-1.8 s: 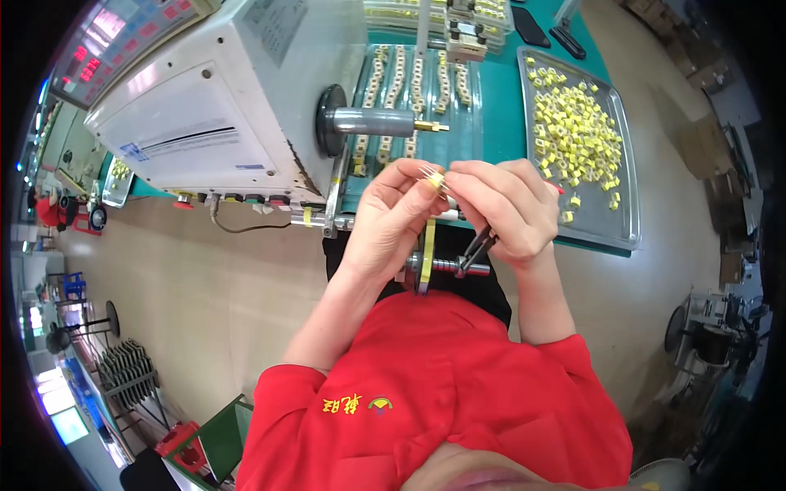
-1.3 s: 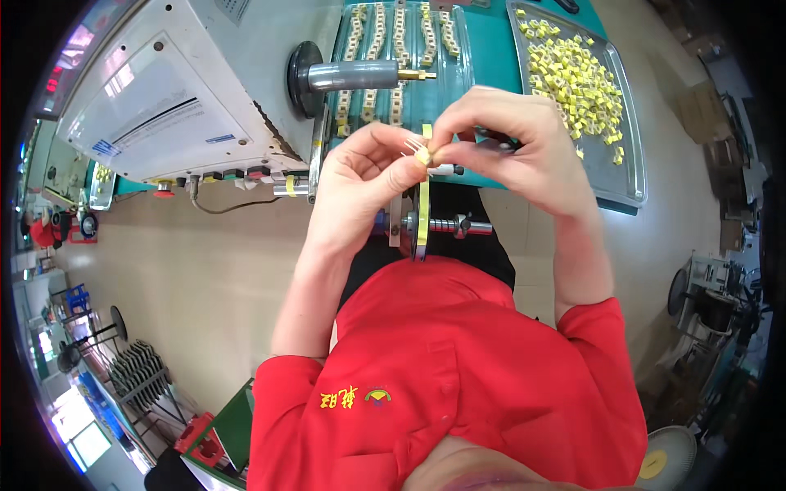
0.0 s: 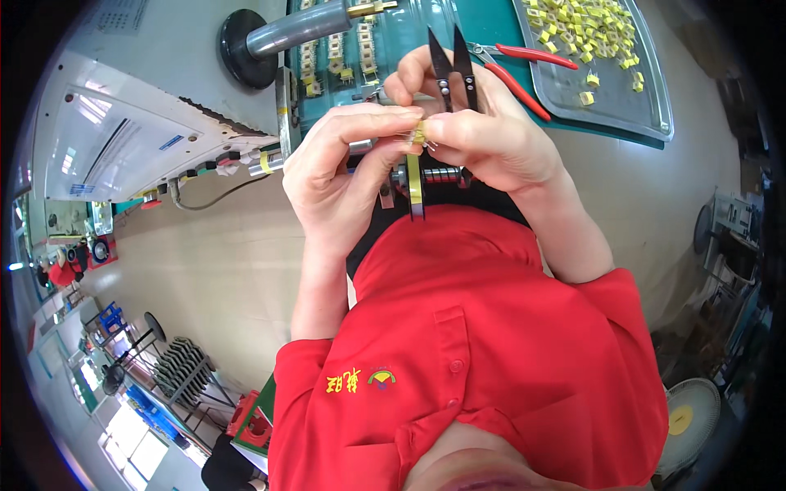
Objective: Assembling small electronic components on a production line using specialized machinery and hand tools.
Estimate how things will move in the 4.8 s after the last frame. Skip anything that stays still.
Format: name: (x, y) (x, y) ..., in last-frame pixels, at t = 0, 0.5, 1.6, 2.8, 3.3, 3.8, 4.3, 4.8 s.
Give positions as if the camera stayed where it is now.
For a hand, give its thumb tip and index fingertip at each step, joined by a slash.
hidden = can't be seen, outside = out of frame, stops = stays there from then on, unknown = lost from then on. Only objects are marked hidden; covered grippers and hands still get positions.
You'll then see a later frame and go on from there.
small yellow bobbin with pins: (420, 133) (423, 120) (406, 120) (428, 205) (416, 160) (416, 161) (422, 150) (411, 134)
black thread snips: (454, 76) (480, 79) (434, 85) (483, 228) (496, 113) (482, 115) (473, 102) (455, 98)
left hand: (410, 139)/(401, 116) (414, 131)/(403, 104) (395, 131)/(383, 107) (419, 208)/(421, 181) (407, 169)/(400, 140) (408, 166)/(400, 144) (415, 158)/(406, 129) (403, 144)/(394, 120)
right hand: (430, 125)/(407, 89) (435, 126)/(423, 91) (410, 131)/(380, 79) (456, 209)/(442, 191) (437, 160)/(436, 139) (433, 167)/(434, 140) (441, 142)/(430, 120) (416, 139)/(402, 94)

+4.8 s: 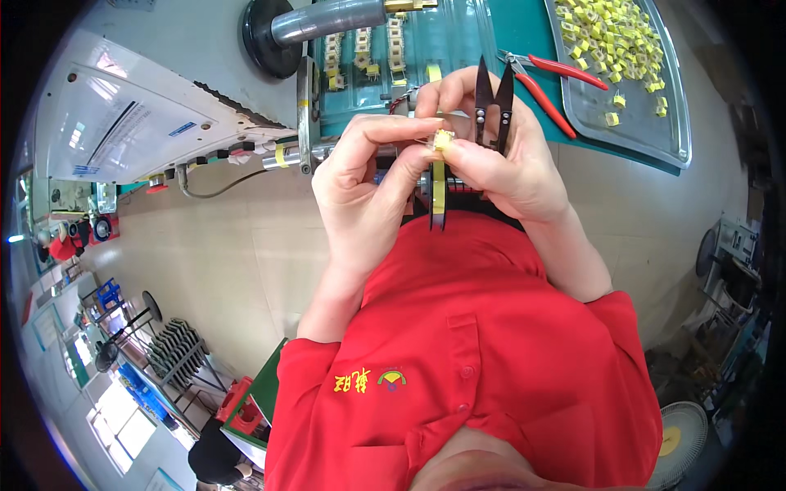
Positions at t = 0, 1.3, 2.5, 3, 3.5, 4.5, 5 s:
small yellow bobbin with pins: (442, 140) (414, 124) hidden (446, 6) (433, 16) stops
black thread snips: (493, 108) (492, 127) (468, 145) (514, 14) (499, 28) (495, 76) (497, 56)
yellow tape strip: (438, 178) (438, 178) (438, 178) (438, 178) (438, 178) (445, 113) (439, 102)
left hand: (432, 149)/(426, 123) (418, 135)/(344, 68) (411, 94)/outside (394, 6)/outside (398, 9)/(379, 3) (403, 34)/(403, 11) (396, 41)/(409, 22)
right hand: (450, 146)/(437, 97) (444, 138)/(434, 112) (444, 99)/(437, 67) (443, 27)/(445, 6) (431, 45)/(437, 15) (436, 72)/(438, 67) (436, 53)/(432, 58)

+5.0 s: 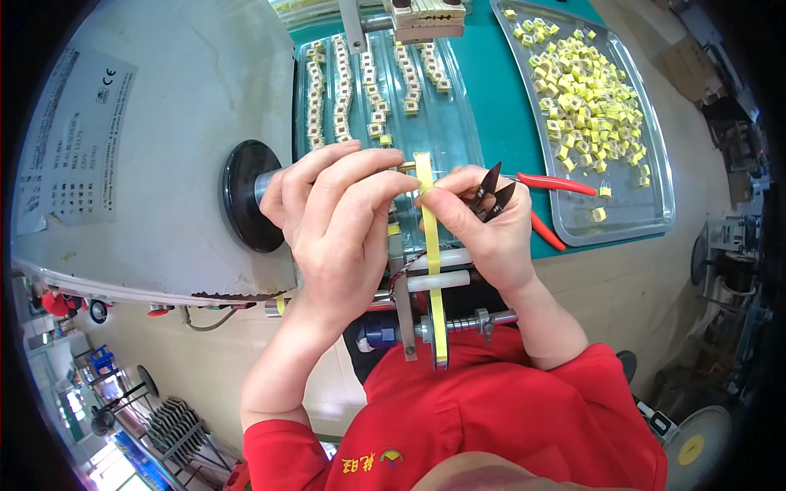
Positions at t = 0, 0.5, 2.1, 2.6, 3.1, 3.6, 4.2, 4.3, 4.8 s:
black thread snips: (490, 196) (494, 183) (474, 203) (512, 227) (508, 231) (494, 222) (484, 212) (488, 213) (530, 185)
red-handled cutters: (543, 199) (543, 199) (543, 199) (531, 200) (488, 218) (466, 208) (457, 205) (459, 205) (523, 166)
left hand: (388, 191)/(401, 176) (414, 188)/(411, 155) (399, 187)/(413, 152) (415, 174)/(412, 146) (396, 177)/(410, 157) (392, 174)/(407, 156) (387, 175)/(410, 158) (391, 175)/(410, 159) (411, 167)/(408, 152)
right hand: (428, 200)/(425, 204) (446, 185)/(445, 182) (431, 206)/(419, 216) (528, 229)/(530, 171) (487, 229)/(491, 212) (460, 217)/(471, 209) (462, 208)/(467, 224) (463, 207)/(468, 224) (517, 180)/(532, 155)

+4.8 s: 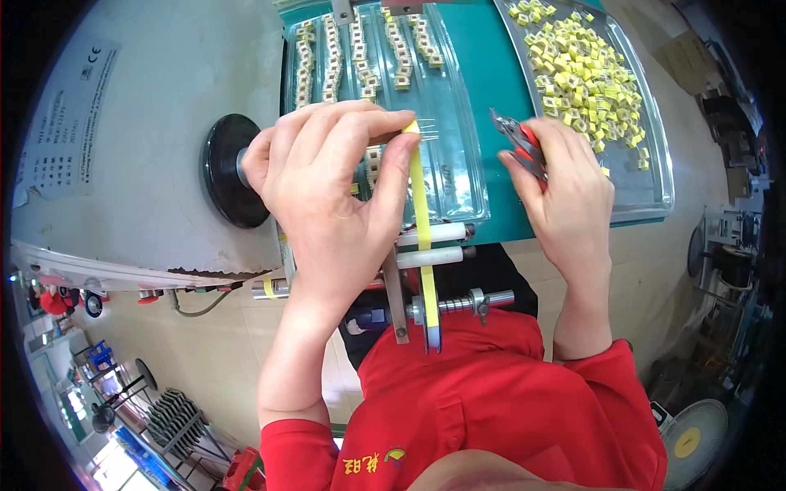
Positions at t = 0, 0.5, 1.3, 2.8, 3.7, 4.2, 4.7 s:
black thread snips: (528, 162) (465, 183) (458, 188) (476, 158) (479, 209) (472, 188) (474, 166)
yellow tape strip: (419, 196) (420, 199) (403, 115) (416, 165) (419, 173) (417, 162) (417, 147)
left hand: (403, 138)/(400, 122) (392, 127)/(389, 129) (367, 88)/(374, 83) (363, 147)/(360, 102) (357, 99)/(354, 116) (355, 74)/(335, 116) (324, 34)/(317, 46)
right hand: (515, 157)/(530, 131) (419, 184)/(410, 183) (408, 195)/(394, 198) (430, 168)/(414, 151) (418, 193)/(412, 201) (417, 176)/(405, 193) (419, 160)/(398, 187)

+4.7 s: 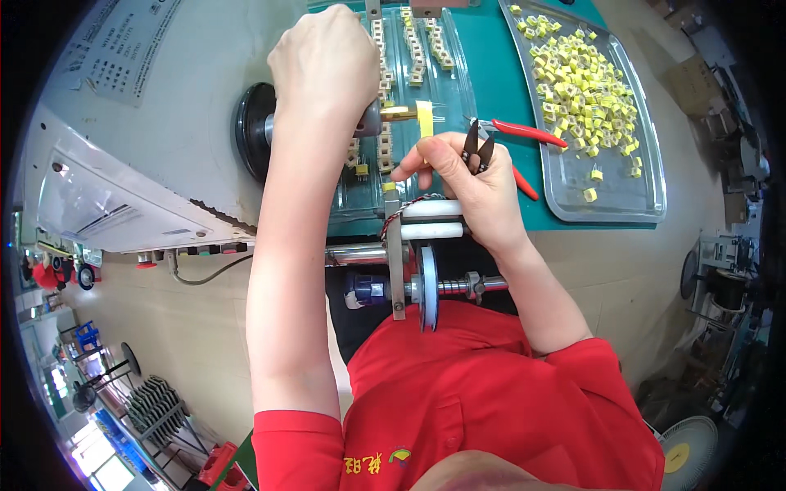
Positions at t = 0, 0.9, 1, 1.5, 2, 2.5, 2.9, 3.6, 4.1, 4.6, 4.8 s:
black thread snips: (476, 150) (482, 152) (484, 148) (484, 157) (485, 143) (505, 174) (509, 158) (506, 165) (482, 211) (480, 204) (475, 209)
yellow tape strip: (426, 128) (425, 124) (426, 123) (426, 124) (427, 116) (433, 110) (436, 108) (435, 103) (435, 117) stops
left hand: (350, 25)/(341, 37) (393, 106)/(381, 90) (393, 102)/(380, 90) (395, 100)/(389, 93) (391, 79)/(372, 98) (383, 65)/(371, 89) (395, 64)/(376, 89) (423, 95)/(390, 99) (415, 90)/(385, 93) (407, 80)/(384, 99) (402, 78)/(379, 104)
right hand: (427, 140)/(406, 166) (429, 134)/(405, 152) (427, 135)/(404, 151) (426, 139)/(404, 150) (432, 130)/(408, 154) (444, 146)/(463, 119) (455, 112)/(454, 100) (464, 91)/(452, 78) (451, 140)/(446, 127) stops

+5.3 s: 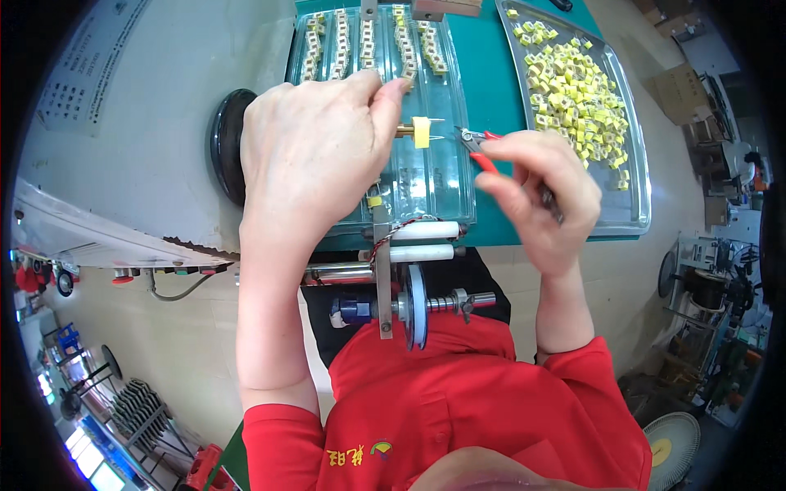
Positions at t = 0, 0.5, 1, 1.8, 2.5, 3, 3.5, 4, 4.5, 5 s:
small yellow bobbin with pins: (421, 130) (421, 130) (421, 130) (421, 130) (421, 130) (421, 130) (452, 113) hidden hidden hidden
black thread snips: (551, 204) (512, 185) (491, 201) (509, 153) (436, 146) (457, 141) (517, 85) (562, 102) (598, 119) (366, 355)
yellow tape strip: (421, 139) (421, 139) (421, 139) (416, 146) (414, 149) (417, 162) hidden hidden hidden hidden
winder spindle with black wheel and brass tip: (317, 137) (346, 149) (345, 149) (313, 145) (311, 144) (311, 144) hidden hidden hidden hidden
left hand: (392, 84)/(361, 110) (410, 90)/(384, 117) (408, 92)/(384, 111) (389, 148)/(402, 141) (387, 148)/(398, 148) (389, 155)/(398, 154) (414, 155)/(412, 152) (414, 155)/(403, 153) (408, 292)/(398, 288) (258, 301)/(255, 299)
right hand: (477, 177)/(482, 149) (477, 171)/(473, 167) (461, 194)/(458, 188) (488, 165)/(488, 144) (441, 160)/(459, 138) (459, 154)/(473, 133) (451, 120)/(443, 107) (535, 80)/(533, 70) (552, 114)/(544, 103) (351, 303)/(317, 316)

